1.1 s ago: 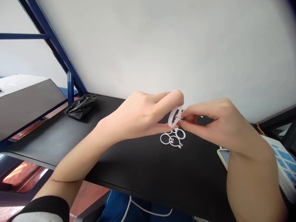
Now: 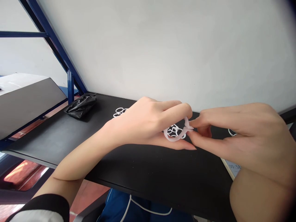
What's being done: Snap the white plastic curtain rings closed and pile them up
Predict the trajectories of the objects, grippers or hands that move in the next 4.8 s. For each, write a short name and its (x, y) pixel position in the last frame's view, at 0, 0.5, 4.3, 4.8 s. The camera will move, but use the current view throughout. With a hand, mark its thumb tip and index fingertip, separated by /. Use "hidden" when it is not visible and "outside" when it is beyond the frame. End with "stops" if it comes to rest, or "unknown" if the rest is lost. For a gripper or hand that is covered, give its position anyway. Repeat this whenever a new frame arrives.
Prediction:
white plastic curtain ring: (177, 129) (174, 127) (171, 138) (168, 136)
left hand: (198, 150)/(180, 123) (196, 147)/(180, 123) (187, 160)/(175, 142) (182, 159)/(172, 144)

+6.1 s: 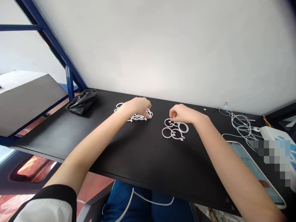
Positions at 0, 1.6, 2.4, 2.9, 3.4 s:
white plastic curtain ring: hidden (174, 117) (176, 123) stops
left hand: (149, 118)/(148, 111) (179, 124)/(176, 116) (183, 124)/(177, 123) stops
right hand: (175, 122)/(173, 121) (192, 119)/(189, 117) (206, 124)/(194, 130) (206, 125)/(195, 134) unknown

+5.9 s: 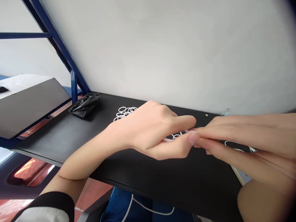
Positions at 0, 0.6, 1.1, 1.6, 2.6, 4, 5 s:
white plastic curtain ring: (178, 136) (158, 122) (150, 119) hidden hidden hidden hidden
white plastic curtain ring: hidden (169, 139) (166, 133) (178, 124) (174, 113) (183, 94) (183, 99)
white plastic curtain ring: hidden hidden hidden hidden (178, 118) (194, 104) (192, 102)
left hand: (195, 137)/(169, 139) (159, 123)/(153, 121) (149, 122)/(147, 115) (150, 122)/(146, 116) (157, 120)/(154, 112) (187, 96)/(184, 102) (191, 121)/(189, 106)
right hand: (206, 137)/(197, 144) (173, 139)/(171, 135) (171, 132)/(170, 131) (179, 126)/(178, 125) (175, 117)/(177, 117) (189, 103)/(184, 103) (183, 101)/(195, 101)

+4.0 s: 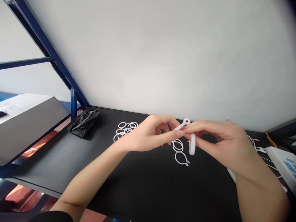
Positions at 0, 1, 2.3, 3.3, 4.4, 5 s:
white plastic curtain ring: (181, 126) (182, 132) (171, 131) (175, 133) (161, 149) (160, 147)
white plastic curtain ring: (192, 144) (190, 143) (168, 158) stops
left hand: (185, 132)/(182, 134) (191, 161)/(188, 138) (175, 126)/(162, 141) (193, 147)/(176, 133) (168, 147)/(163, 149) (170, 145)/(161, 150)
right hand: (188, 134)/(183, 136) (182, 132)/(193, 136) (171, 141)/(171, 141) (189, 141)/(194, 154) (189, 159)/(186, 155) (179, 152)/(179, 157)

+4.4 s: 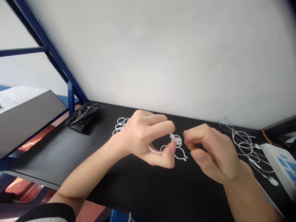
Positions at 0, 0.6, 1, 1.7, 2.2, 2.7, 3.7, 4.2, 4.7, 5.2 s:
white plastic curtain ring: (161, 142) (161, 141) (161, 141) (161, 142) (167, 124) (149, 150) stops
white plastic curtain ring: hidden hidden hidden hidden hidden hidden (175, 139) (170, 139) (185, 143) (182, 146)
left hand: (169, 141)/(163, 143) (171, 139)/(161, 144) (171, 138)/(162, 144) (172, 139)/(166, 143) (174, 114)/(158, 107) (155, 96)/(150, 105) (160, 104)/(152, 113) (170, 118)/(157, 119) (201, 173)/(177, 137) (195, 171)/(178, 135)
right hand: (190, 153)/(187, 149) (179, 146)/(179, 151) (181, 145)/(180, 153) (178, 146)/(180, 152) (174, 132)/(180, 141) (158, 141)/(162, 145) (177, 138)/(178, 138) (170, 136)/(169, 138) (183, 138)/(188, 137) (179, 136)/(186, 135)

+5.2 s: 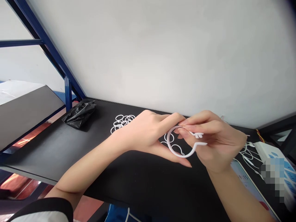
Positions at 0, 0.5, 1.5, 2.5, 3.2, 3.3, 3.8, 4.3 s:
white plastic curtain ring: (180, 141) (181, 136) (178, 134) (178, 125) (175, 126) (176, 124) (174, 123) (170, 127)
left hand: (192, 166)/(177, 131) (188, 164)/(181, 131) (186, 160)/(178, 131) (185, 147)/(180, 118) (188, 150)/(182, 121) (188, 147)/(186, 121) (185, 139)/(185, 119) (184, 142)/(180, 125)
right hand: (178, 132)/(184, 131) (179, 132)/(189, 130) (181, 132)/(189, 131) (194, 132)/(199, 125) (187, 130)/(194, 129) (187, 131)/(193, 129) (186, 130)/(191, 127) (185, 132)/(186, 131)

